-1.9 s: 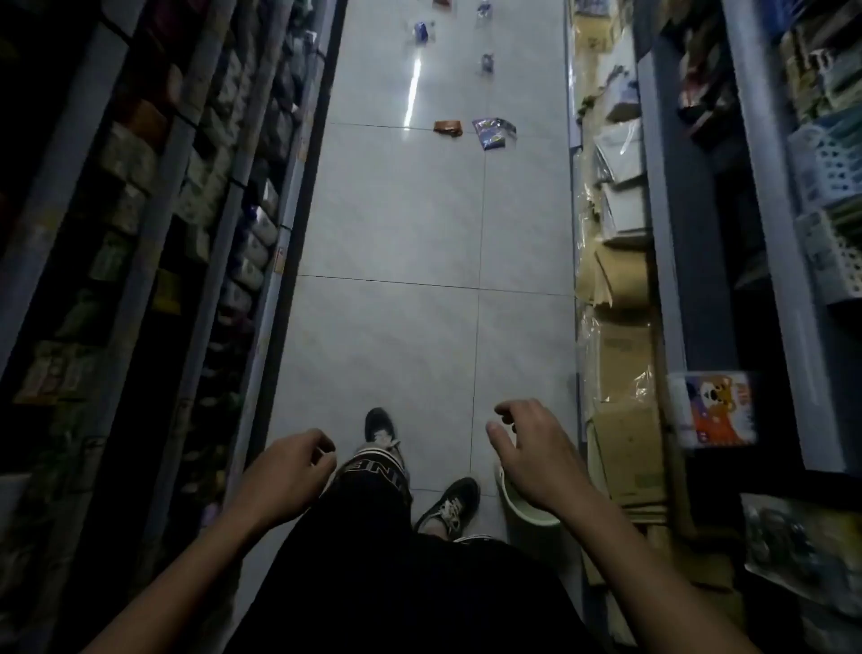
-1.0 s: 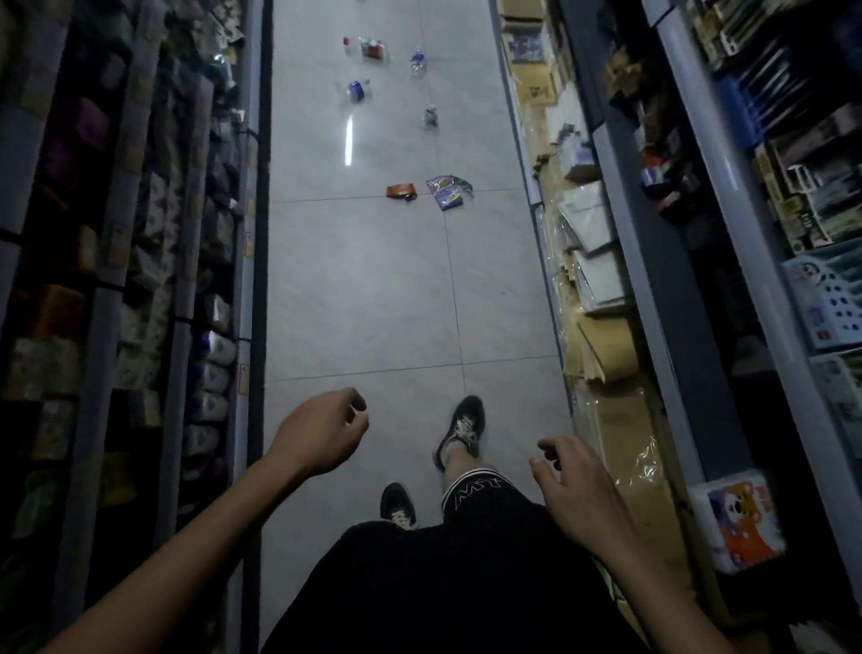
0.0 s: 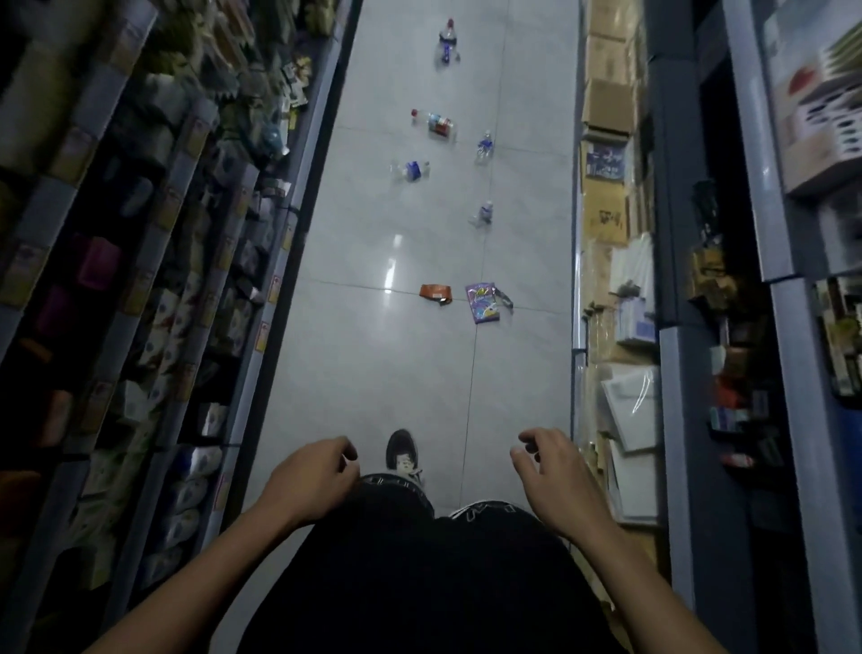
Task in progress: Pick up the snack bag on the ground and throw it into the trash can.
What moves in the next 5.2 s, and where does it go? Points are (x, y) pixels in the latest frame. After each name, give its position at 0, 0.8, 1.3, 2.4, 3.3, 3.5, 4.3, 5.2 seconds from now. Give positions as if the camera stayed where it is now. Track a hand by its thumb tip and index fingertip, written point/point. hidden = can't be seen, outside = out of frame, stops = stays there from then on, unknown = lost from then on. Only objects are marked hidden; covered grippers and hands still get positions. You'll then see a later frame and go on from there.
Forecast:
orange snack wrapper: (435, 293) (435, 293) (435, 293) (447, 295) (504, 131) (500, 101) (541, 232) outside
purple snack bag: (483, 302) (483, 302) (483, 302) (471, 308) (529, 143) (538, 126) (529, 350) outside
left hand: (359, 450)/(358, 448) (452, 230)/(445, 238) (429, 172)/(427, 181) (449, 296)/(443, 290) (505, 133)/(495, 127) (498, 106)/(489, 98) (537, 236)/(530, 219) outside
right hand: (517, 443)/(520, 434) (580, 213)/(578, 220) (528, 178)/(531, 186) (480, 310)/(477, 296) (537, 135)/(543, 129) (548, 117)/(557, 111) (542, 356)/(561, 373) outside

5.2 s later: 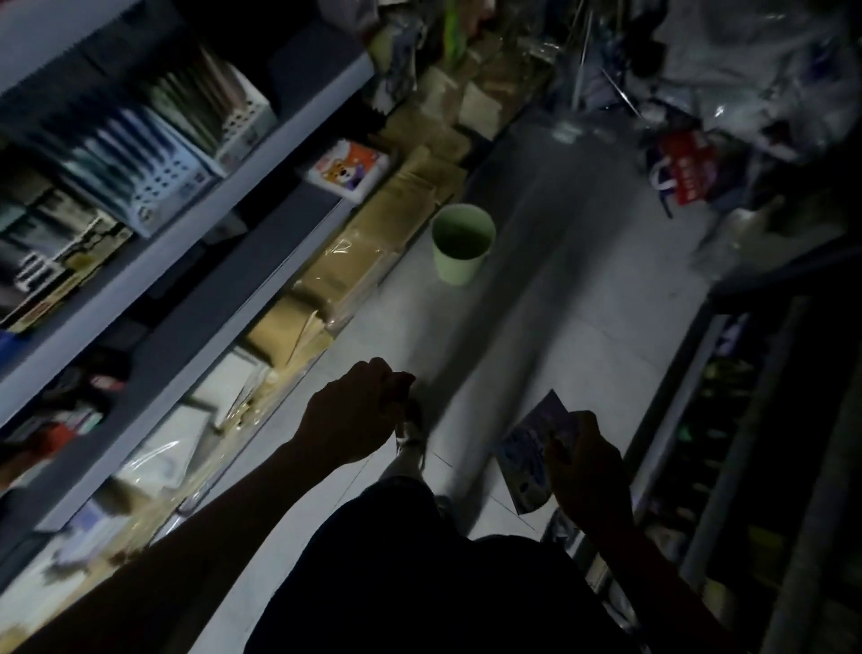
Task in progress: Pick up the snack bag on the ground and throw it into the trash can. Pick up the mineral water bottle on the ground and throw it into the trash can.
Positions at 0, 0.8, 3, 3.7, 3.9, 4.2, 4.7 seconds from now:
orange snack wrapper: (400, 383) (453, 212) (487, 113) hidden hidden hidden hidden
purple snack bag: (535, 452) (561, 177) (497, 111) hidden hidden hidden hidden
left hand: (406, 380)/(395, 384) (458, 206)/(447, 216) (489, 125)/(475, 139) (601, 219)/(583, 251) (640, 250)/(622, 285) (612, 259)/(598, 296) (597, 338)/(595, 368)
right hand: (544, 433)/(561, 419) (572, 168)/(587, 156) (519, 118)/(517, 127) (570, 158)/(539, 166) (588, 176)/(557, 186) (559, 185)/(525, 198) (490, 296)/(456, 314)

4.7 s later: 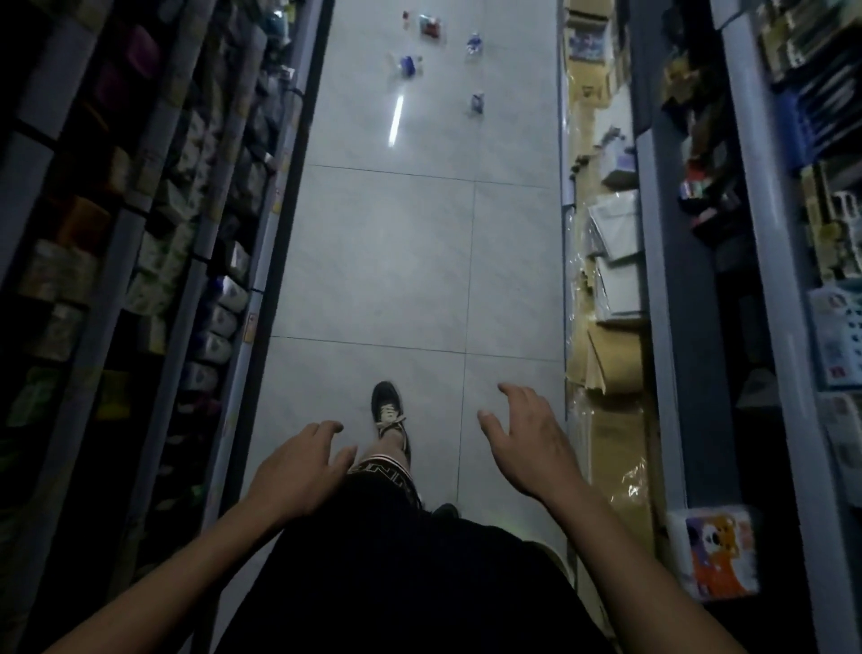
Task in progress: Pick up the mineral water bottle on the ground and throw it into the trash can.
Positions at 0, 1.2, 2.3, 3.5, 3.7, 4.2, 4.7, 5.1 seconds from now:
small crushed water bottle: (477, 102) (477, 102) (477, 102) (477, 102) (477, 102) (475, 103) (445, 77) (447, 63)
left hand: (354, 440)/(340, 419) (448, 68)/(430, 81) outside outside outside (443, 62)/(441, 67) (415, 53)/(410, 47) (427, 51)/(415, 50)
right hand: (485, 408)/(502, 382) (559, 33)/(566, 39) outside outside outside (456, 95)/(471, 89) (438, 72)/(442, 59) (443, 53)/(448, 50)

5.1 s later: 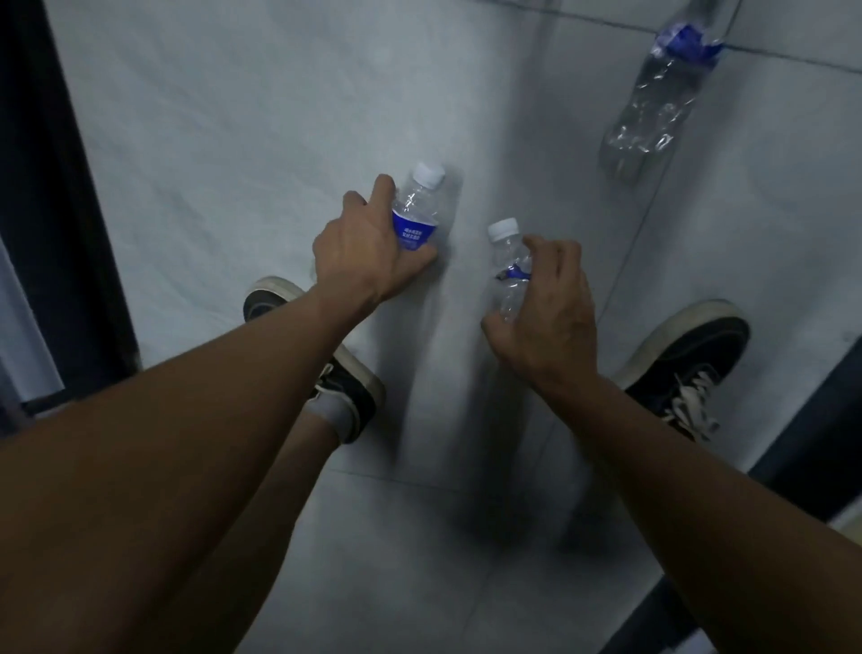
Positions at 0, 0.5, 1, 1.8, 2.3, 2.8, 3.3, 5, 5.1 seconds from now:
small crushed water bottle: (513, 274) hidden hidden hidden hidden hidden outside outside outside
water bottle with wide blue label: (408, 227) (410, 595) hidden hidden hidden hidden outside hidden outside

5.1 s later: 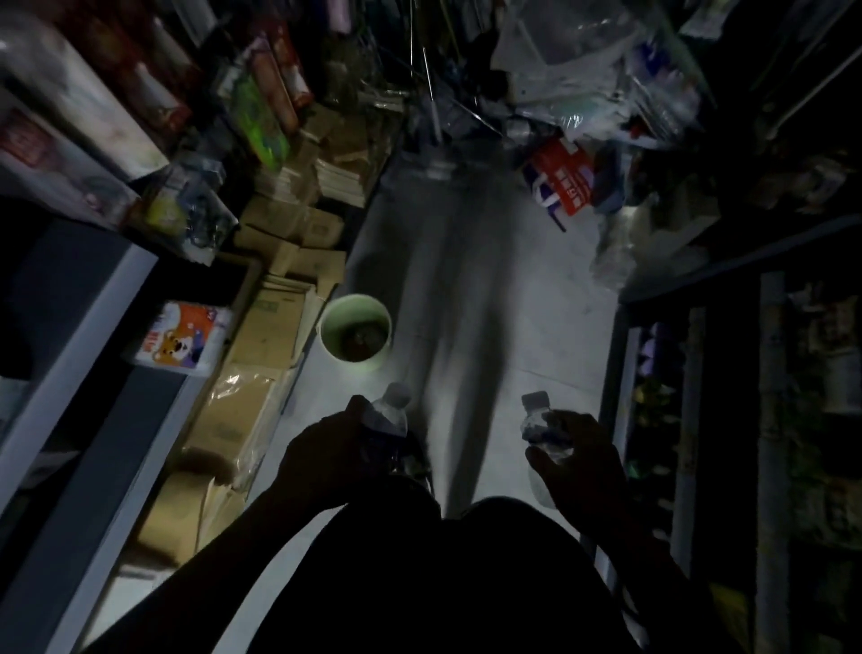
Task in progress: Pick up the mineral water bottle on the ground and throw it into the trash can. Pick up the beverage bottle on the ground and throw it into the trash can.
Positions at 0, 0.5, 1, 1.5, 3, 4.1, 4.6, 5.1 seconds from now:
small crushed water bottle: (544, 434) (531, 275) (419, 247) (359, 314) hidden hidden hidden hidden
water bottle with wide blue label: (385, 432) (381, 273) (352, 283) (348, 314) hidden hidden hidden hidden
left hand: (388, 459)/(373, 426) (402, 283)/(369, 250) (362, 281)/(347, 284) (351, 334)/(352, 335) (388, 385)/(388, 395) (487, 500)/(488, 508) outside outside
right hand: (532, 455)/(543, 423) (512, 288)/(522, 268) (418, 256)/(422, 247) (366, 312)/(378, 319) (367, 300)/(358, 310) (391, 427)/(379, 436) outside outside

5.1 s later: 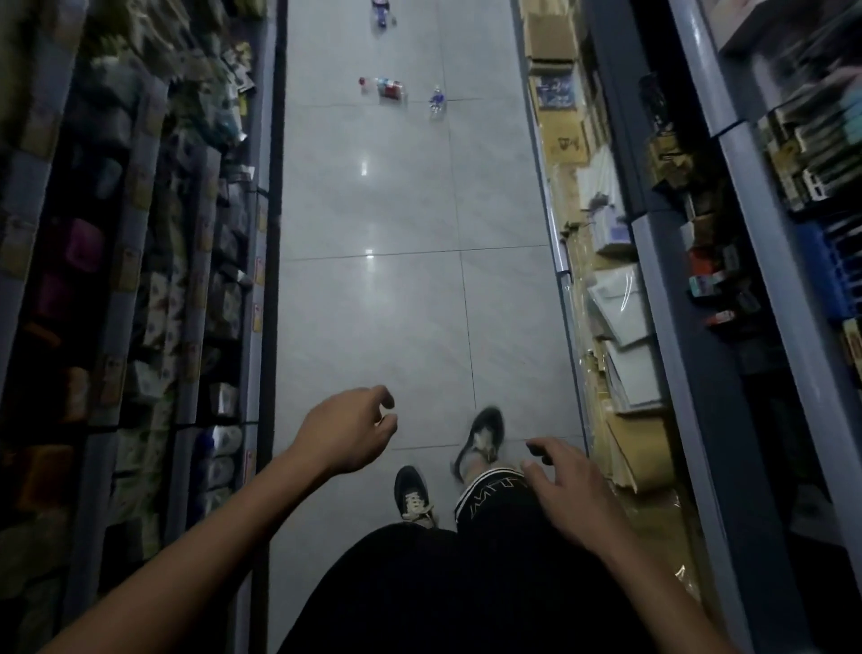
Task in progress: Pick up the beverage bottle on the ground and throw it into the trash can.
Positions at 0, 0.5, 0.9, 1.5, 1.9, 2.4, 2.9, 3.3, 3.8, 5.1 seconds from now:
red-capped clear bottle: (385, 88) (385, 88) (385, 88) (385, 88) (385, 88) (385, 88) (385, 88) (385, 88) (385, 88) outside
water bottle with narrow blue label: (436, 102) (436, 102) (436, 102) (436, 102) (436, 102) (436, 102) (436, 102) (436, 102) (435, 102) outside
left hand: (398, 402)/(394, 393) (431, 267)/(421, 273) (389, 155)/(383, 162) outside outside outside outside outside (397, 62)/(385, 81) outside
right hand: (527, 450)/(529, 432) (526, 232)/(524, 231) (480, 105)/(480, 113) (510, 5)/(510, 17) outside outside outside outside (421, 75)/(431, 82) outside

